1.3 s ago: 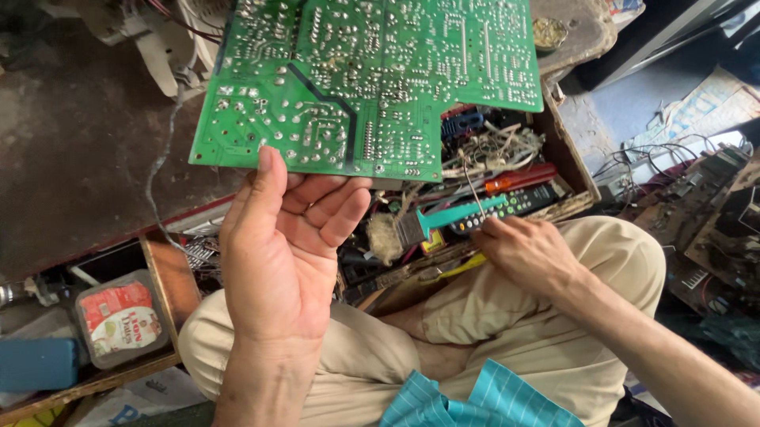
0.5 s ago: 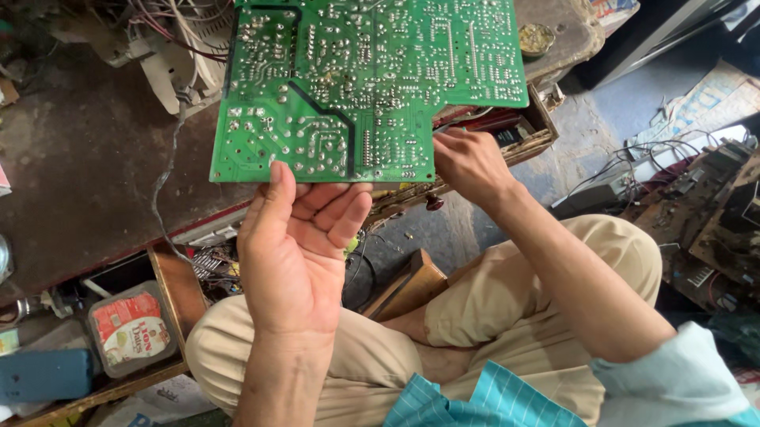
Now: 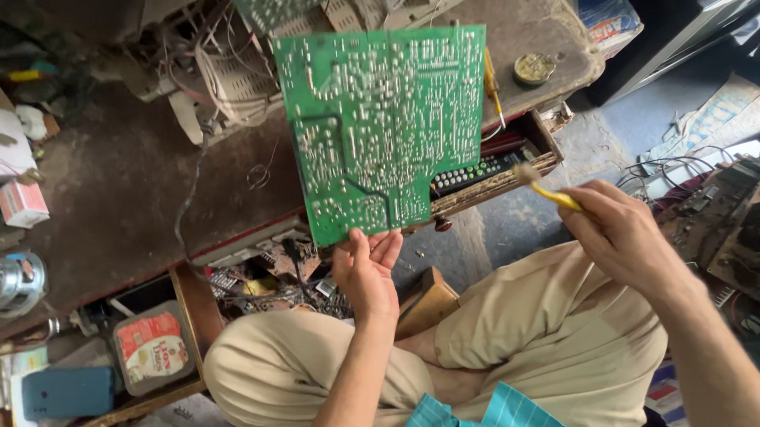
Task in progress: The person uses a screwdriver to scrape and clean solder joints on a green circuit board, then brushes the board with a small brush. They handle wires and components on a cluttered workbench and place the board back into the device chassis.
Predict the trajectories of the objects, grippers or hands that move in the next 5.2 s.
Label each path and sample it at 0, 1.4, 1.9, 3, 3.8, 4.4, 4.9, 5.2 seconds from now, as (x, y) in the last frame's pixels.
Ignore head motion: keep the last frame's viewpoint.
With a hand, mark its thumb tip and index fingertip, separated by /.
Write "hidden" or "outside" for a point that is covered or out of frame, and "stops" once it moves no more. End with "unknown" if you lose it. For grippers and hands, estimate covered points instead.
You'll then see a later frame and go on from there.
large green circuit board: (380, 128) (377, 137) stops
yellow toothbrush: (558, 198) (418, 103) (361, 170) (416, 85) (357, 116) (353, 174) (406, 120) (474, 116)
left hand: (353, 231)/(363, 227) (332, 101)/(313, 62) (315, 75)/(303, 67) (310, 83)/(298, 67) (309, 79)/(295, 71) (309, 81)/(295, 71) (308, 76)/(291, 69) (305, 73)/(288, 66)
right hand: (561, 214)/(557, 192) (415, 169)/(407, 147) (408, 180)/(389, 160) (393, 149)/(394, 121) (362, 170)/(365, 141) (398, 187)/(384, 170) (399, 184)/(389, 160) (454, 162)/(461, 140)

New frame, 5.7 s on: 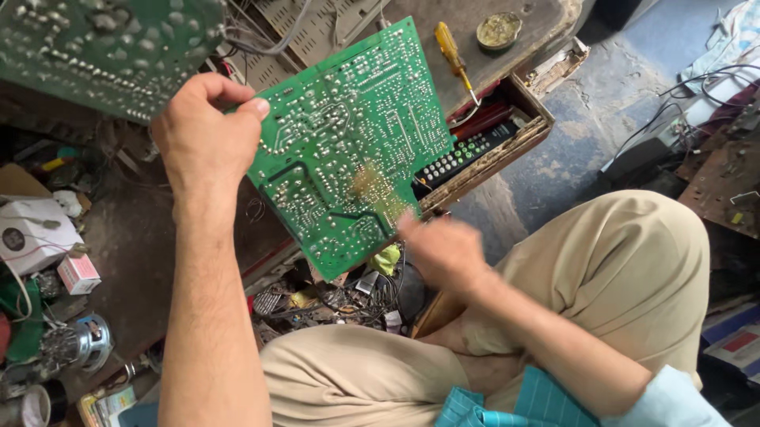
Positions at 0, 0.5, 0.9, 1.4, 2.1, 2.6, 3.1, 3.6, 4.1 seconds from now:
yellow toothbrush: (385, 202) (335, 267) (362, 199) (400, 169) (426, 170) (321, 293) (319, 182) (435, 78) (342, 229)
right hand: (421, 235)/(406, 216) (385, 264)/(359, 253) (411, 218)/(387, 201) (419, 223)/(405, 201) (432, 229)/(420, 199) (379, 287)/(348, 277) (373, 225)/(361, 219) (421, 165)/(422, 171) (384, 245)/(366, 236)

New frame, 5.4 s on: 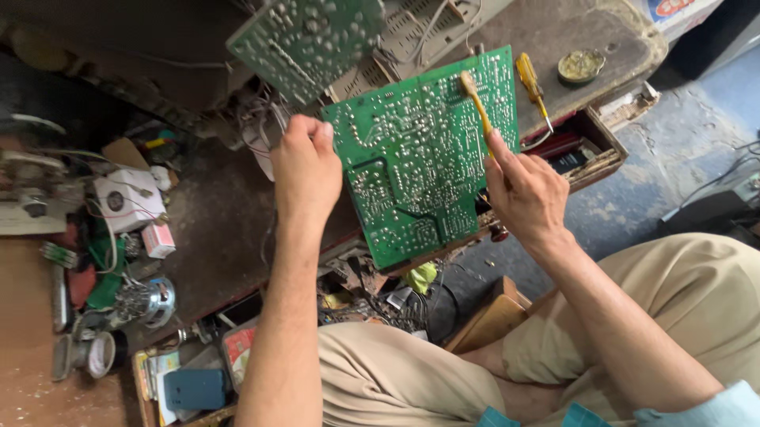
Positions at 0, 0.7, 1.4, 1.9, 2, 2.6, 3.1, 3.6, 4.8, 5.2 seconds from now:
large green circuit board: (420, 154) (428, 187) (430, 198) (423, 193) (419, 189) (422, 188) (434, 189) stops
yellow toothbrush: (481, 111) (470, 142) (468, 144) (422, 182) (368, 253) (387, 214) (443, 147) (382, 201) (420, 168) (425, 169)
left hand: (325, 121)/(321, 128) (328, 164)/(328, 168) (326, 165)/(327, 171) (325, 164)/(323, 173) (323, 163)/(320, 174) (328, 170)/(327, 178) (341, 174)/(340, 180) (340, 173)/(340, 182) (334, 166)/(330, 166) (377, 185)/(335, 152)
right hand: (488, 168)/(488, 139) (479, 195)/(478, 154) (475, 197)/(473, 156) (445, 246)/(432, 201) (426, 282)/(405, 248) (425, 268)/(416, 233) (445, 214)/(447, 178) (418, 246)/(410, 197) (441, 230)/(445, 190) (439, 237)/(441, 196)

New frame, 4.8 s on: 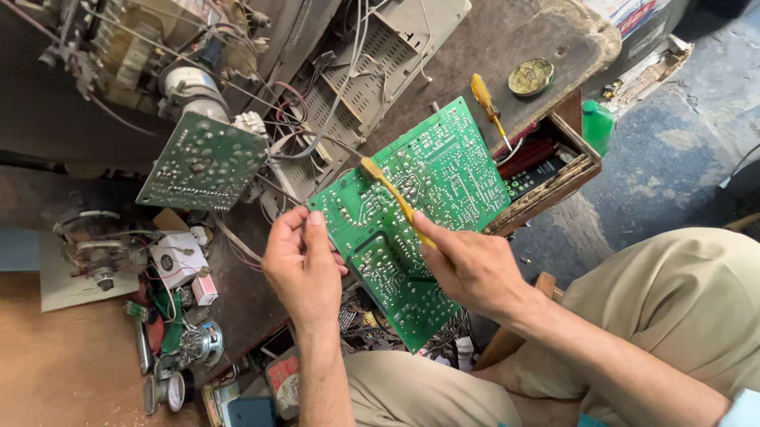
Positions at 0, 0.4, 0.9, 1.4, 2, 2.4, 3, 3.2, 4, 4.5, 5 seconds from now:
yellow toothbrush: (399, 199) (401, 202) (398, 204) (390, 208) (386, 211) (391, 207) (394, 201) (390, 196) (402, 186) (401, 187) (418, 132)
left hand: (314, 215)/(314, 214) (357, 225)/(313, 203) (360, 229)/(307, 200) (357, 237)/(303, 210) (356, 240)/(299, 207) stops
right hand: (431, 254)/(424, 217) (426, 264)/(418, 226) (418, 263)/(414, 228) (420, 257)/(414, 220) (417, 262)/(411, 227) (407, 271)/(403, 228) (406, 267)/(403, 223) (406, 270)/(405, 227) (410, 266)/(407, 222) (436, 239)/(434, 217) unknown

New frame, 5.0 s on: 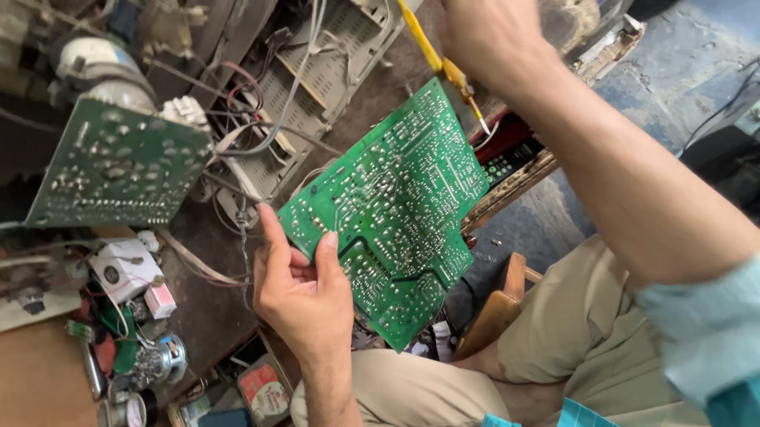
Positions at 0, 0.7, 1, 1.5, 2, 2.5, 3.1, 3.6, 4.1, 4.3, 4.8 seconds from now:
yellow toothbrush: (392, 118) (412, 37) stops
amber-handled screwdriver: (462, 87) (443, 81) (449, 92) (444, 106) (427, 140) (425, 144) (422, 143) (422, 142) (419, 154) stops
left hand: (333, 237)/(265, 202) (326, 234)/(262, 201) (328, 207)/(279, 205) (323, 177)/(305, 191) (328, 173)/(311, 191) stops

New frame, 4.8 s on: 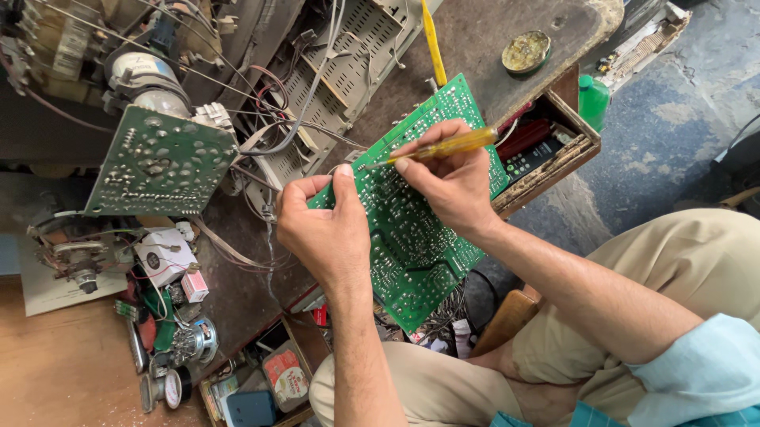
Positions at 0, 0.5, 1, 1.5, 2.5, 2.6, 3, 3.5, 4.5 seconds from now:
amber-handled screwdriver: (437, 149) (427, 206) (421, 207) (426, 210) (424, 214) (422, 217) (424, 216) (422, 217) (528, 141)
left hand: (344, 168)/(330, 186) (343, 167)/(329, 185) (345, 168)/(329, 186) (346, 169)/(333, 188) (347, 169)/(334, 188) (347, 169)/(333, 187) (346, 169)/(332, 186) (345, 167)/(331, 185) (324, 140)/(309, 157)
right hand: (402, 166)/(423, 142) (391, 194)/(400, 189) (386, 194)/(398, 191) (388, 191)/(403, 192) (385, 193)/(401, 196) (384, 195)/(401, 197) (384, 191)/(400, 190) (387, 198)/(401, 193) (484, 135)/(496, 131)

